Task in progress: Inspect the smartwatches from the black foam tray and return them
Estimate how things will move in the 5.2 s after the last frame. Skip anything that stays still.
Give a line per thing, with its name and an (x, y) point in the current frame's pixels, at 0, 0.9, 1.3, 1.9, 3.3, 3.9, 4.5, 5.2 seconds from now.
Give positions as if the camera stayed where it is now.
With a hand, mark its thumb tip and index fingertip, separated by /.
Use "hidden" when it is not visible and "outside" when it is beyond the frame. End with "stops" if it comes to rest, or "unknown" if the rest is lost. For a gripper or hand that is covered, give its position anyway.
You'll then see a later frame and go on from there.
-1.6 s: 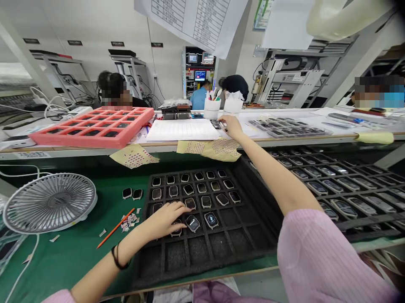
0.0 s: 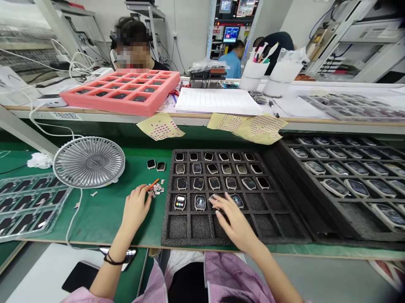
orange pry stick: (150, 187) (153, 188) (157, 196) (165, 196) (160, 207) (178, 208) (162, 202) (140, 195)
silver smartwatch: (180, 202) (180, 202) (180, 202) (180, 202) (177, 200) (193, 197) (184, 201) (184, 197)
left hand: (150, 194)/(152, 188) (148, 196)/(151, 189) (156, 202)/(158, 198) (161, 203)/(165, 199) (164, 207)/(168, 207) (180, 210)/(185, 218) (177, 201)/(175, 214) (151, 193)/(149, 193)
right hand: (218, 213)/(211, 209) (200, 217)/(195, 208) (233, 210)/(231, 207) (211, 211)/(204, 207) (173, 201)/(169, 196) (190, 186)/(190, 191) (182, 192)/(180, 193) (181, 194)/(180, 185)

